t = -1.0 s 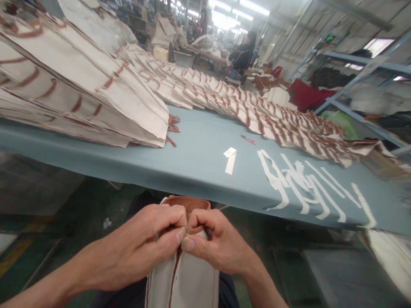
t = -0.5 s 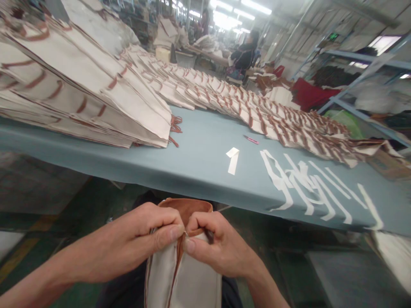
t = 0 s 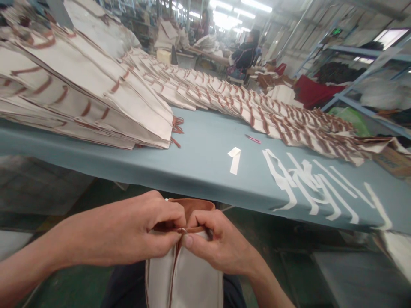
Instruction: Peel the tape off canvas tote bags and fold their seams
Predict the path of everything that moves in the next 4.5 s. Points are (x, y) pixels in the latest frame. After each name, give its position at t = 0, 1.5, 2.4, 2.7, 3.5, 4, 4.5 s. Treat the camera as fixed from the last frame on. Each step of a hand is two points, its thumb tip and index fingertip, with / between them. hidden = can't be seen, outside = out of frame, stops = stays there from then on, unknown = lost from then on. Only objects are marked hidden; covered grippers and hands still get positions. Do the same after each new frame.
cream canvas tote bag with brown lining: (184, 269) (200, 274) (204, 260) (203, 260) (212, 263) stops
left hand: (165, 233)/(162, 244) (177, 228)/(174, 249) (192, 215)/(185, 239) (197, 217)/(187, 236) (201, 232)/(208, 230) (196, 231)/(215, 226) (193, 233)/(212, 214)
right hand: (180, 242)/(196, 245) (200, 238)/(212, 242) (202, 233)/(210, 237) (200, 230)/(207, 233) (204, 218)/(213, 237) (208, 215)/(219, 235) (211, 208)/(221, 229)

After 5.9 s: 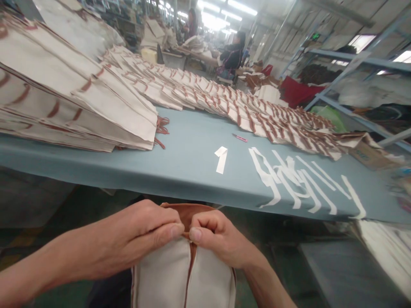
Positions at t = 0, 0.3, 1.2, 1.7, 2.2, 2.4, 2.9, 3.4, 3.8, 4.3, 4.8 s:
cream canvas tote bag with brown lining: (185, 267) (183, 267) (183, 265) (181, 263) (165, 271) (161, 278) (164, 280) (163, 285) (165, 285) (165, 282) (165, 274)
left hand: (176, 223)/(167, 249) (183, 229)/(164, 250) (182, 233)/(157, 247) (191, 225)/(155, 231) (169, 234)/(136, 252) (171, 248)/(132, 260) (162, 252)/(137, 278) (166, 247)/(138, 272) (170, 245)/(151, 269) (169, 247)/(144, 271) (173, 234)/(142, 251)
right hand: (181, 239)/(205, 244) (182, 231)/(204, 241) (178, 233)/(203, 241) (179, 228)/(201, 239) (176, 256)/(191, 267) (173, 263)/(191, 274) (170, 260)/(188, 267) (166, 262)/(188, 267) (156, 265)/(186, 267) (162, 254)/(187, 260) (162, 248)/(187, 254)

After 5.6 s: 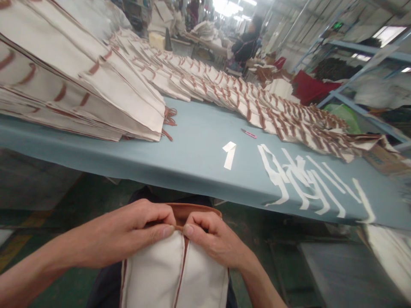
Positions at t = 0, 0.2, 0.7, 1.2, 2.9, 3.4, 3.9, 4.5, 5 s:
cream canvas tote bag with brown lining: (176, 263) (176, 260) (177, 260) (176, 260) (165, 285) (171, 288) (176, 282) (173, 274) (173, 268)
left hand: (172, 226)/(163, 241) (176, 223)/(160, 239) (182, 219)/(161, 233) (181, 217)/(161, 231) (156, 259)/(140, 274) (162, 260)/(152, 278) (178, 250)/(160, 270) (174, 242)/(152, 259) (177, 235)/(157, 251)
right hand: (178, 228)/(194, 241) (180, 225)/(194, 239) (181, 222)/(198, 235) (180, 219)/(199, 234) (167, 269)/(190, 278) (173, 260)/(194, 270) (180, 257)/(198, 267) (179, 244)/(198, 258) (179, 230)/(199, 246)

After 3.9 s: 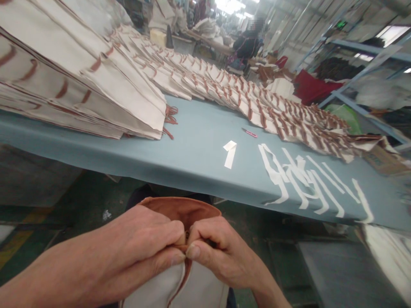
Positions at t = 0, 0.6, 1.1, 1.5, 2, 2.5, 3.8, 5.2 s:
cream canvas tote bag with brown lining: (178, 277) (175, 269) (175, 263) (177, 258) (175, 258) (173, 268) (176, 266) (173, 268)
left hand: (180, 246)/(163, 266) (176, 239)/(154, 255) (179, 232)/(159, 247) (184, 225)/(166, 241) (181, 227)/(168, 245) (177, 234)/(164, 254) (184, 232)/(169, 247) (189, 223)/(170, 231)
right hand: (182, 253)/(199, 263) (181, 240)/(199, 254) (181, 227)/(200, 243) (184, 220)/(201, 238) (184, 224)/(201, 241) (184, 233)/(204, 250) (189, 225)/(208, 243) (185, 216)/(200, 236)

